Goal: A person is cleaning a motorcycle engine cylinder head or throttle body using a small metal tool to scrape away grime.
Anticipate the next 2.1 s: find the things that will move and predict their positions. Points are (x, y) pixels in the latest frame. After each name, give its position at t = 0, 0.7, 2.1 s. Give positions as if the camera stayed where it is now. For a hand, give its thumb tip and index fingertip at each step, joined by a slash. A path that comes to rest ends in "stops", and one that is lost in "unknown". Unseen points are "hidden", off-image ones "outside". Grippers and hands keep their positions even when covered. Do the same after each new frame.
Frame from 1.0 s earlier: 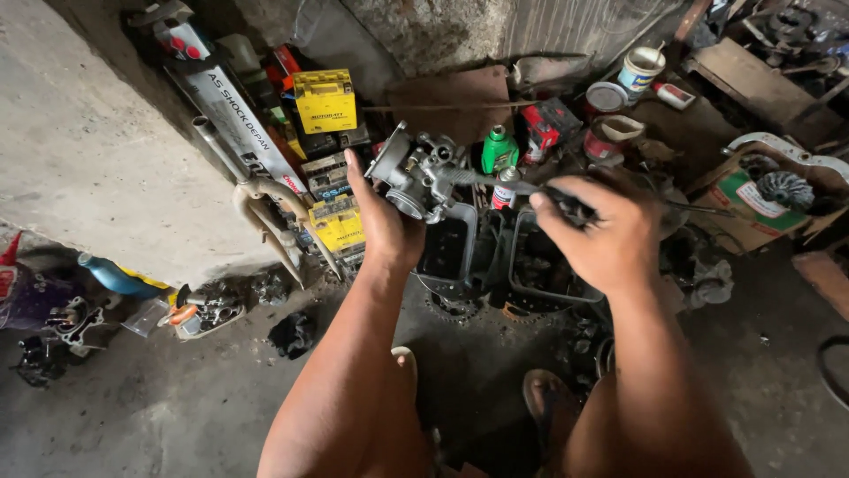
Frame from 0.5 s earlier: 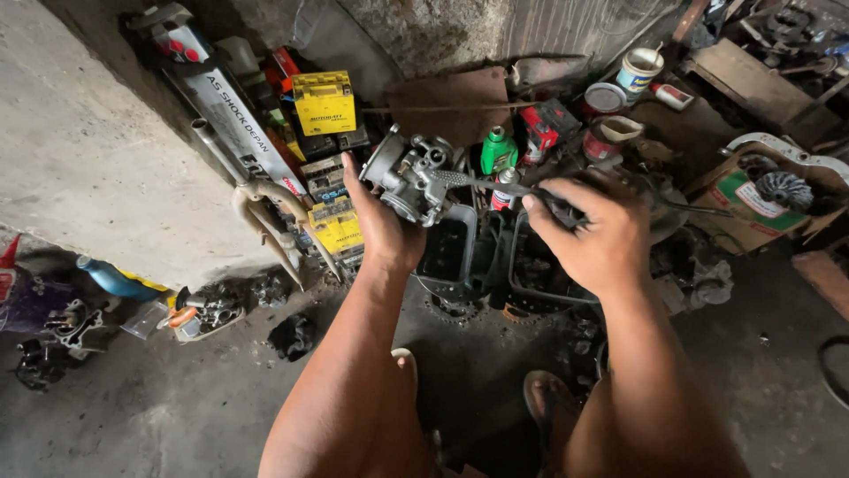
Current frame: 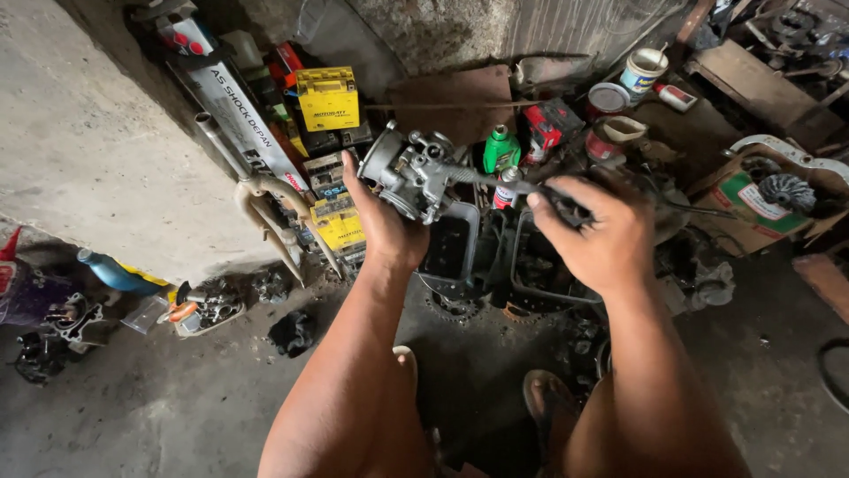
right hand: (533, 196)/(547, 182) (523, 210)/(540, 193) (539, 194)/(554, 191)

